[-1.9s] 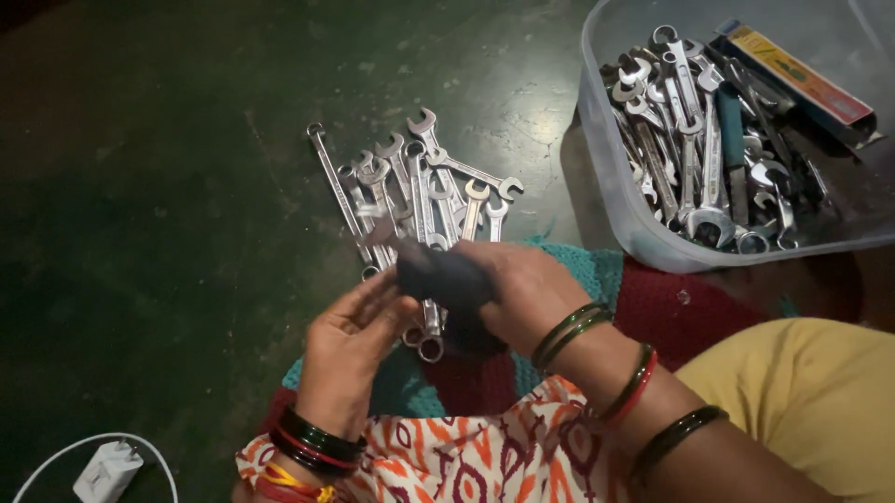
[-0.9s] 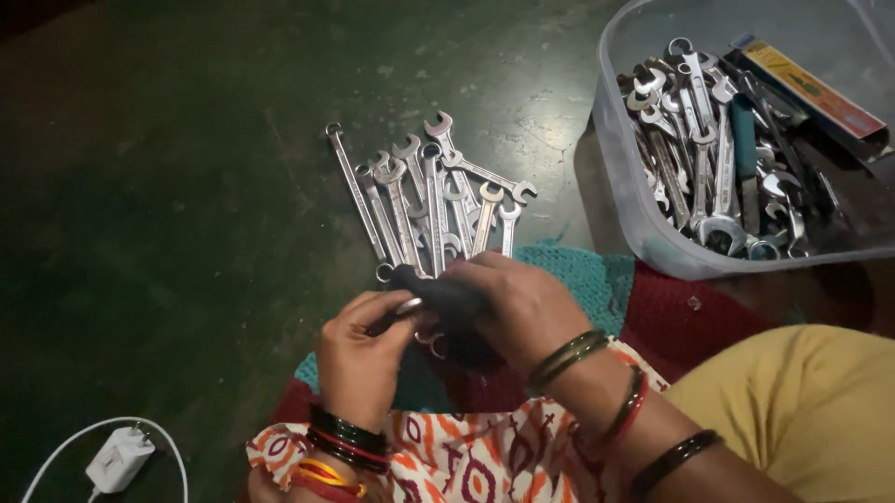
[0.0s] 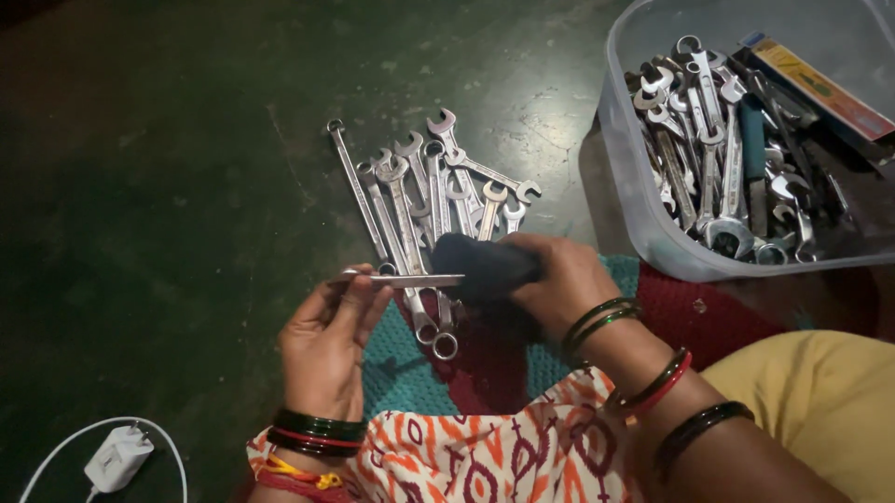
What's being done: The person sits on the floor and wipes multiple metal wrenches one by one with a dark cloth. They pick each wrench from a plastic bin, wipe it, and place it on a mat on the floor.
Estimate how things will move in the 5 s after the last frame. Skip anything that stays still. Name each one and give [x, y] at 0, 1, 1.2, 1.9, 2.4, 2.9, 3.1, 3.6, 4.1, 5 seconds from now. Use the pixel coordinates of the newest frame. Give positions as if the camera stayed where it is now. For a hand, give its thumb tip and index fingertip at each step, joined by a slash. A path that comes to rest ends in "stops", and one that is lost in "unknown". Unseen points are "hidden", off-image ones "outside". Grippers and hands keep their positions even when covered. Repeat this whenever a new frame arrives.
dark cloth: [487, 271] [514, 224] [517, 213] [453, 282] [466, 274] [472, 274] [497, 254] [507, 248] [526, 234] [513, 246]
large open-ended steel wrench: [427, 281] [458, 287] [452, 277] [462, 237] [472, 225] [480, 220] [480, 246] [483, 251] [479, 275] [445, 277]
left hand: [361, 285]/[364, 275] [428, 307]/[437, 314] [414, 297]/[433, 306] [424, 332]/[430, 280] [432, 315]/[443, 304] [433, 314]/[444, 301] [443, 316]/[453, 306] [448, 326]/[456, 314] [460, 330]/[467, 322] [413, 288]/[414, 306]
right hand: [522, 291]/[505, 246] [541, 242]/[536, 211] [536, 245]/[520, 208] [451, 302]/[452, 287] [459, 281]/[463, 277] [465, 265]/[466, 261] [482, 243]/[488, 255] [497, 240]/[498, 239] [523, 217]/[527, 228] [504, 246]/[513, 239]

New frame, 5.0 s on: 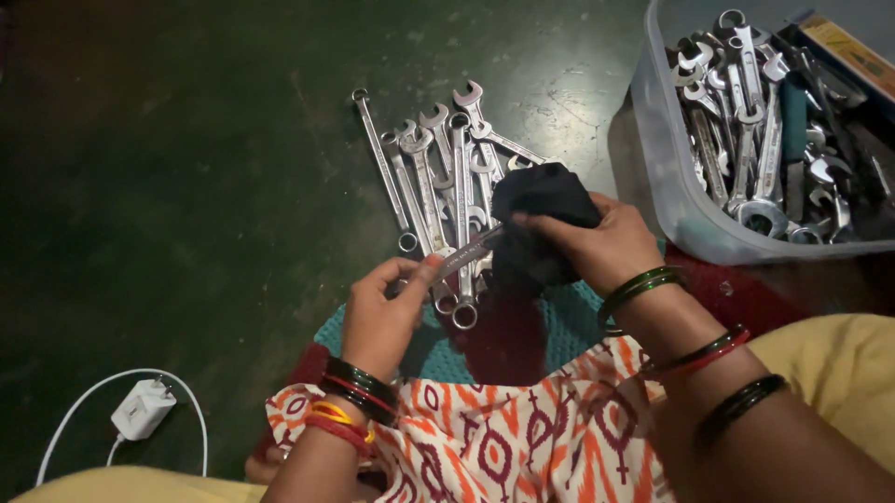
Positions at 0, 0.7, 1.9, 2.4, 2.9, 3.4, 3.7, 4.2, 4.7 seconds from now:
dark cloth: [538, 224] [519, 232] [489, 257] [520, 225] [519, 237] [533, 225] [526, 221] [488, 265] [563, 212]
large open-ended steel wrench: [468, 253] [483, 226] [494, 209] [511, 204] [516, 207] [481, 226] [424, 204] [392, 220] [397, 241]
left hand: [437, 263]/[436, 281] [458, 265]/[461, 316] [455, 291]/[472, 288] [459, 282]/[475, 277] [457, 280]/[480, 275] [429, 265]/[458, 275] [395, 263]/[414, 258] [409, 274]/[414, 251] [452, 253]/[419, 218]
right hand: [530, 222]/[538, 217] [513, 226]/[511, 210] [477, 273]/[483, 262] [511, 217]/[509, 211] [505, 228]/[508, 225] [531, 207]/[559, 185] [520, 217]/[561, 172] [509, 275]/[501, 226] [604, 206]/[583, 145]

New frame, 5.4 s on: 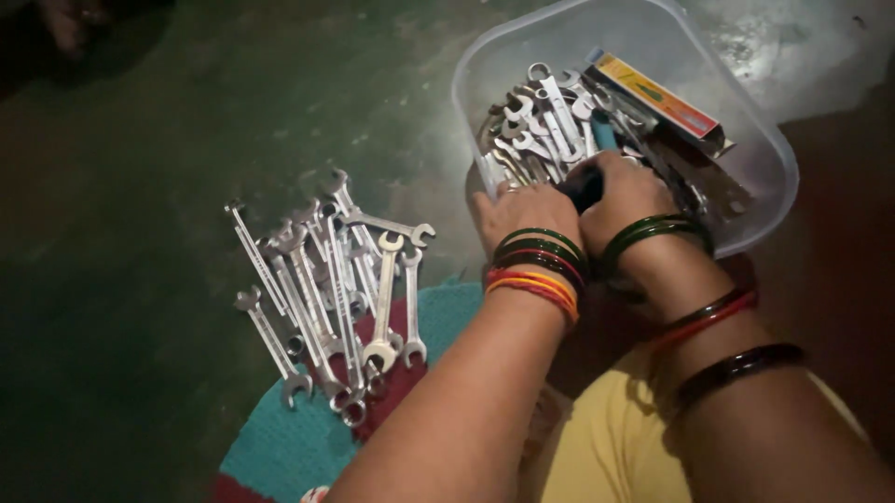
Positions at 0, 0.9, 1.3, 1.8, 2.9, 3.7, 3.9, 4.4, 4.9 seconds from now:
dark cloth: [583, 186] [569, 186] [580, 168] [529, 220] [301, 354] [305, 369] [324, 351] [333, 357] [368, 337]
small open-ended steel wrench: hidden hidden hidden [446, 215] [318, 404] [306, 396] [313, 378] [331, 391] [342, 352]
left hand: [550, 203]/[543, 205] [536, 201]/[521, 208] [536, 153]/[517, 163] [383, 252]/[411, 258] [270, 349]/[322, 349] [241, 355]/[318, 367] [263, 355]/[319, 388] [324, 358]/[337, 402] [324, 359]/[352, 372]
right hand: [579, 204]/[586, 176] [580, 208]/[596, 169] [580, 184]/[591, 156] [538, 203]/[529, 142] [328, 386]/[288, 365] [326, 395]/[287, 378] [347, 371]/[301, 344] [309, 356]/[311, 317] [339, 311]/[356, 291]

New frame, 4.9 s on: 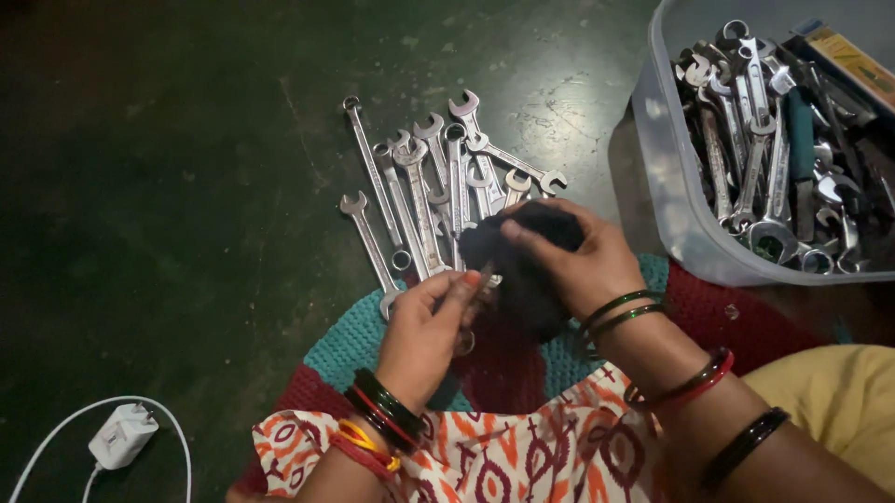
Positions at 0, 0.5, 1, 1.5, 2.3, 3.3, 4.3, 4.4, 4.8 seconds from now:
dark cloth: [523, 265] [549, 246] [533, 233] [506, 263] [534, 249] [495, 265] [531, 259] [543, 260] [570, 281]
small open-ended steel wrench: [488, 275] [498, 261] [487, 271] [504, 229] [494, 279] [467, 303] [475, 256] [485, 267] [502, 297]
left hand: [472, 276]/[490, 298] [468, 282]/[482, 288] [476, 289]/[493, 289] [476, 291]/[485, 289] [491, 306]/[505, 310] [475, 305]/[482, 290] [445, 260]/[446, 267] [457, 272]/[455, 285] [464, 312]/[471, 318]
right hand: [508, 231]/[514, 218] [553, 199]/[556, 199] [531, 214]/[535, 206] [489, 260]/[495, 254] [519, 235]/[526, 232] [513, 248]/[494, 238] [551, 264]/[532, 226] [556, 262]/[538, 226] [583, 290]/[560, 246]

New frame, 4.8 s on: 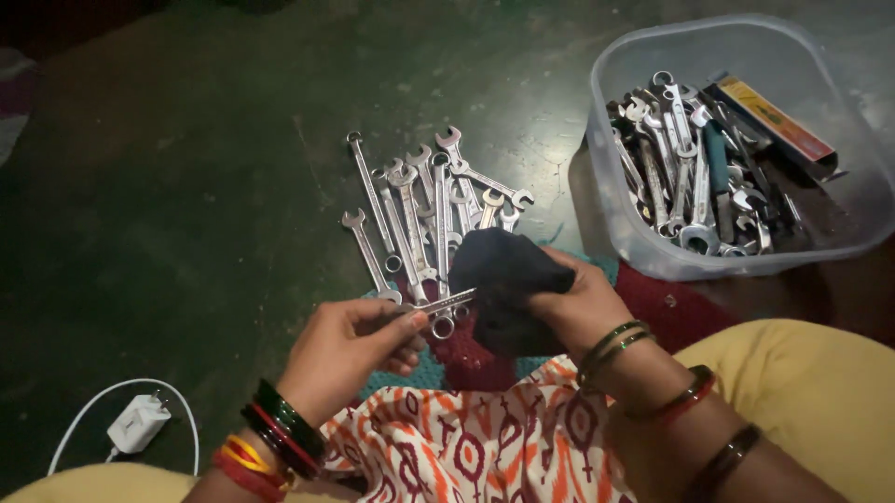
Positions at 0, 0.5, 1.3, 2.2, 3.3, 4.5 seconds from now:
dark cloth: [509, 288] [502, 270] [499, 253] [443, 258] [418, 296] [458, 289]
small open-ended steel wrench: [449, 302] [447, 280] [432, 281] [416, 292] hidden [422, 299]
left hand: [413, 315]/[423, 322] [424, 295]/[428, 302] [413, 297]/[429, 322] [402, 288]/[418, 314] [391, 291]/[410, 310] [407, 300]/[412, 335]
right hand: [520, 296]/[501, 258] [525, 276]/[511, 244] [503, 251]/[501, 227] [459, 287]/[429, 255] [434, 315]/[408, 281] [446, 291]/[448, 244]

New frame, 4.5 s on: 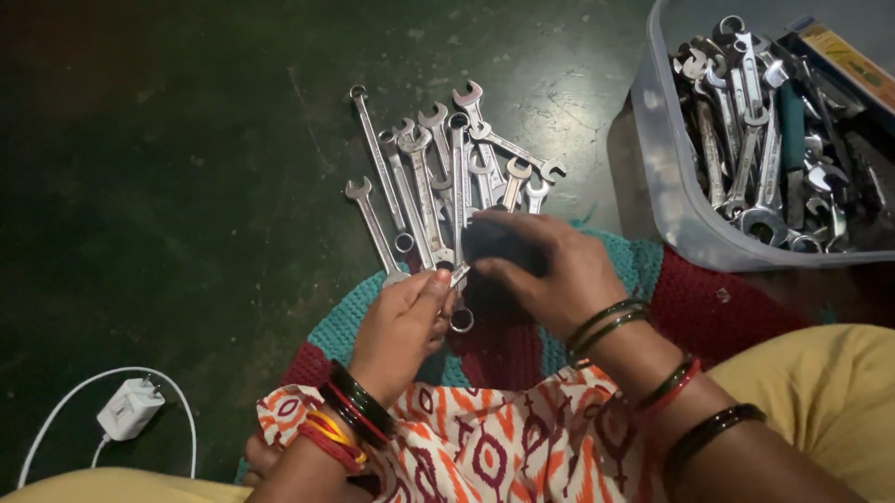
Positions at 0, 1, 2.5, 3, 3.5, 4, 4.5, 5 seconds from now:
dark cloth: [501, 265] [528, 247] [540, 218] [500, 243] [503, 243] [530, 238] [545, 220] [525, 220]
small open-ended steel wrench: [459, 275] [479, 248] [457, 227] [468, 257] [468, 258] [474, 260] [466, 247] [451, 224]
left hand: [443, 276]/[448, 315] [442, 272]/[453, 258] [440, 282]/[446, 256] [433, 282]/[449, 266] [430, 285]/[451, 269] [430, 284]/[453, 272] [421, 276]/[444, 266] [419, 271]/[429, 250]
right hand: [488, 268]/[490, 214] [544, 222]/[537, 200] [553, 186]/[553, 175] [530, 263]/[499, 207] [533, 258]/[487, 217] [524, 242]/[511, 221] [543, 213]/[570, 171] [635, 145]/[545, 176]

